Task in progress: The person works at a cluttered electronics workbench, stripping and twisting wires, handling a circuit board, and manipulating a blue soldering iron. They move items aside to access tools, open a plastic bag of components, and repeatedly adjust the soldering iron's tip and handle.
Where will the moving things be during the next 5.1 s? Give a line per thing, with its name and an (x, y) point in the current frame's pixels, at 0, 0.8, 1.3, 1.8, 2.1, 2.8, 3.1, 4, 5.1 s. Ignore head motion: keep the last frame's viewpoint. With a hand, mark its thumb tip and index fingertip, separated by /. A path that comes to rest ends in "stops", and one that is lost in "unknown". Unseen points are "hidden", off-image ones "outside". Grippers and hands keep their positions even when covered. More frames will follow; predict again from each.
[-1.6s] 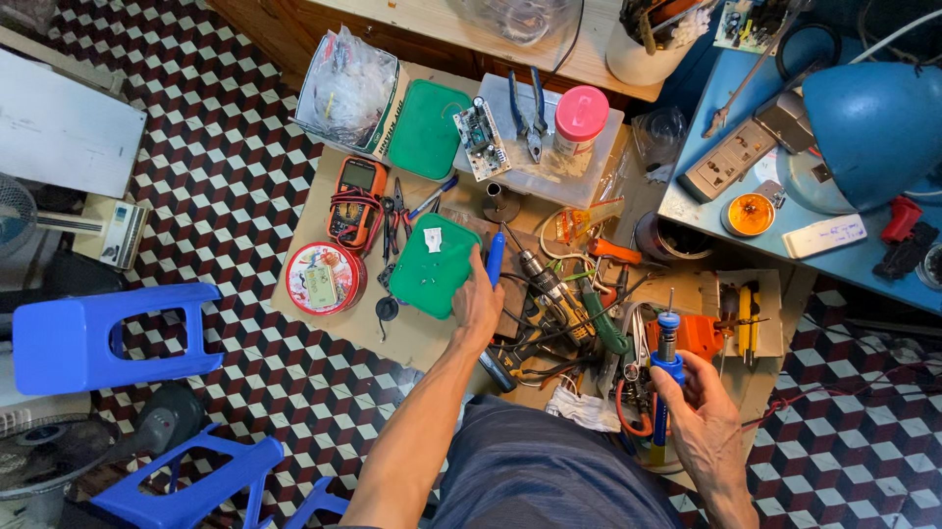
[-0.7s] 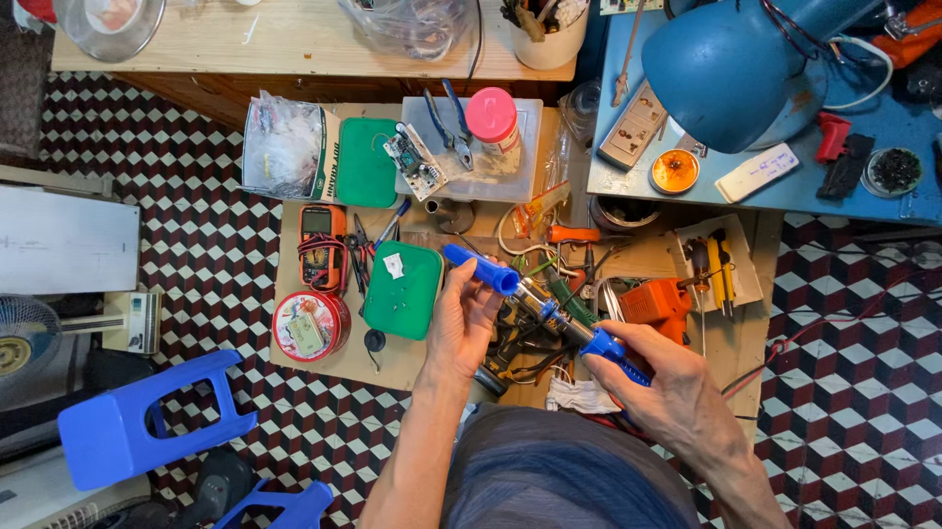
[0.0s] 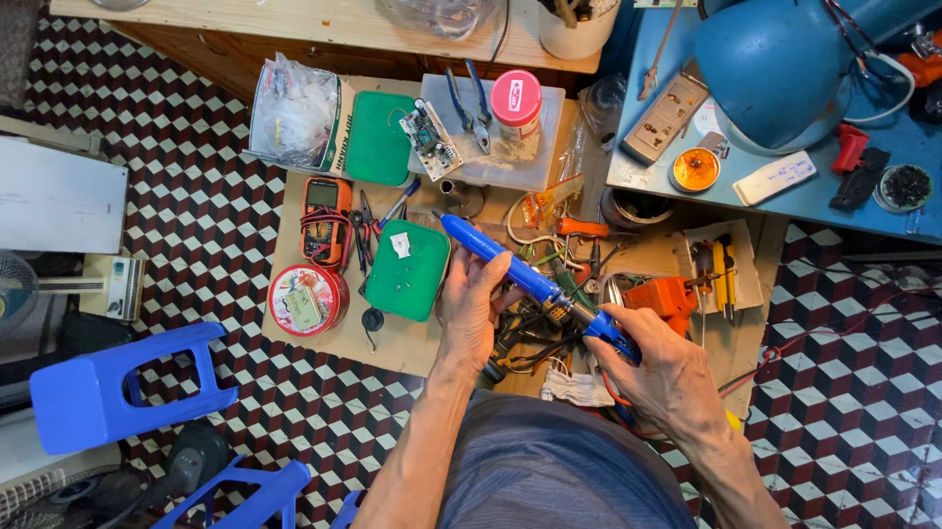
blue desoldering pump barrel: (497, 257) (528, 265) (526, 263) (518, 251) (495, 234) (520, 255) (526, 257) stops
blue pump plunger with yellow cap: (611, 334) (602, 322) (596, 320) (605, 326) (612, 334) (596, 321) (593, 320) (593, 318) (591, 312)
left hand: (503, 259)/(486, 231) (535, 275)/(532, 250) (537, 268)/(525, 251) (529, 255)/(528, 244) (502, 242)/(501, 229) (523, 259)/(522, 244) (529, 262)/(526, 246) (535, 264)/(534, 249) (534, 259)/(539, 241)
right hand: (592, 343)/(604, 307) (586, 329)/(584, 313) (577, 330)/(593, 295) (587, 339)/(595, 313) (595, 349)/(605, 319) (576, 336)/(595, 302) (574, 333)/(591, 301) (572, 330)/(591, 295) (572, 320)/(580, 294)

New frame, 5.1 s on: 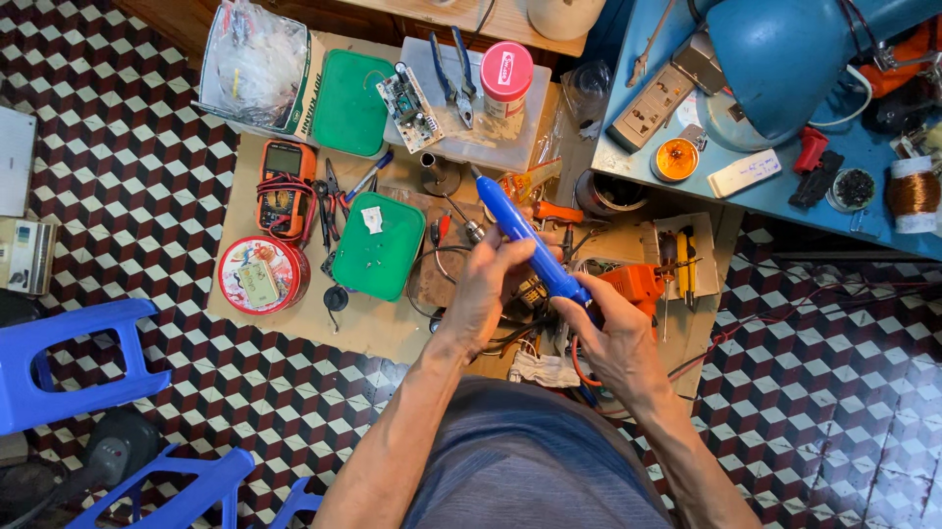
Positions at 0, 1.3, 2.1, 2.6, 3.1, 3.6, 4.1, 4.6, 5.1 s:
blue desoldering pump barrel: (521, 235) (469, 252) (455, 215) (460, 269) (519, 292) (521, 290) (504, 260) (526, 281) (516, 272)
blue pump plunger with yellow cap: (577, 298) (525, 306) (530, 296) (581, 311) (631, 241) (417, 212) (413, 214) (443, 189) (435, 190)
left hand: (526, 242)/(528, 224) (445, 202)/(465, 222) (432, 193)/(446, 186) (518, 311)/(538, 269) (576, 287)/(568, 255) (458, 216)/(464, 222) (443, 199)/(451, 208) (482, 199)/(490, 218) (471, 191)/(478, 202)
right hand: (559, 306)/(566, 280) (547, 277)/(511, 279) (542, 326)/(537, 302) (625, 295)/(604, 312) (661, 323)/(641, 318) (619, 318)/(582, 303) (572, 321)/(536, 280) (569, 355)/(549, 302) (552, 338)/(533, 290)

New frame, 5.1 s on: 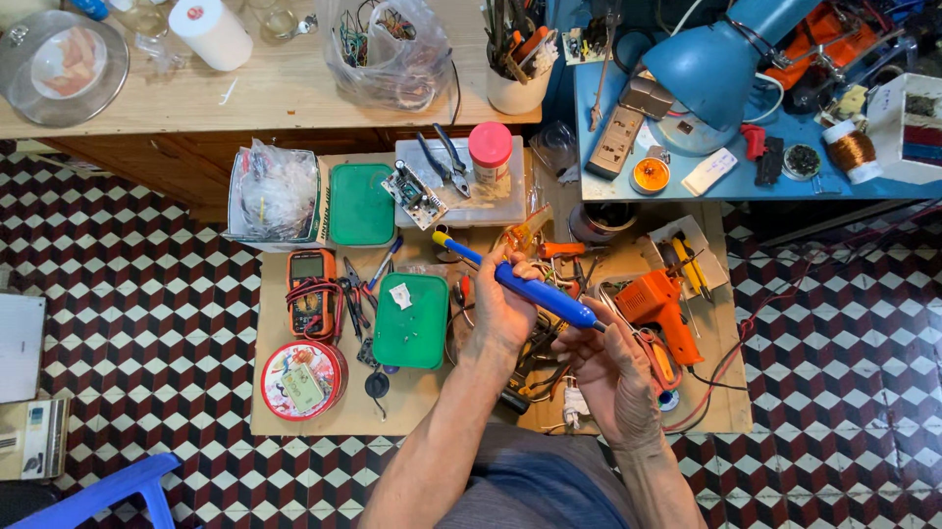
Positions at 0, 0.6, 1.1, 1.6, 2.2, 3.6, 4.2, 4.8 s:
blue desoldering pump barrel: (556, 303) (554, 301) (552, 300) (512, 329) (464, 378) (491, 329) stops
blue pump plunger with yellow cap: (471, 254) (459, 265) (457, 264) (468, 212) (581, 392) (458, 218) (476, 189) (480, 195)
left hand: (501, 247)/(509, 255) (491, 253)/(495, 263) (488, 253)/(494, 260) (516, 266)/(509, 255) (541, 397)/(552, 367) (476, 234)/(491, 246) (508, 234)/(496, 259) (452, 218)/(529, 245)
right hand: (620, 330)/(586, 302) (623, 325)/(587, 299) (638, 322)/(583, 299) (625, 333)/(585, 328) (590, 334)/(553, 335) (507, 411)/(499, 349) (501, 419)/(491, 363) (492, 422)/(479, 379)

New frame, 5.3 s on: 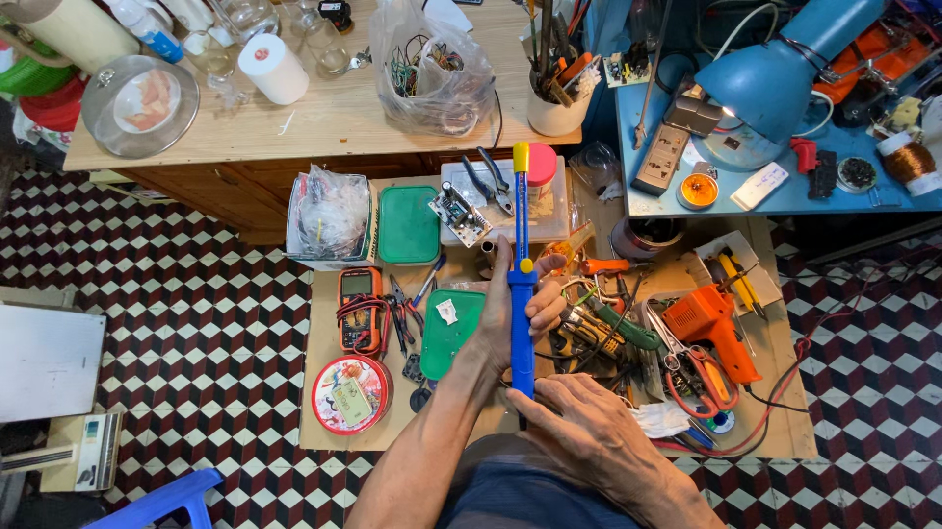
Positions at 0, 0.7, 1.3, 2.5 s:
blue desoldering pump barrel: (523, 345) (515, 342) (424, 386) (590, 387)
blue pump plunger with yellow cap: (521, 213) (462, 235) (322, 368) (544, 321)
left hand: (495, 238)/(565, 265) (468, 256)/(500, 271) (372, 363)/(372, 358) (445, 375)/(433, 370)
right hand: (528, 433)/(509, 389) (531, 398)/(533, 372) (591, 398)/(585, 417) (575, 400)/(586, 395)

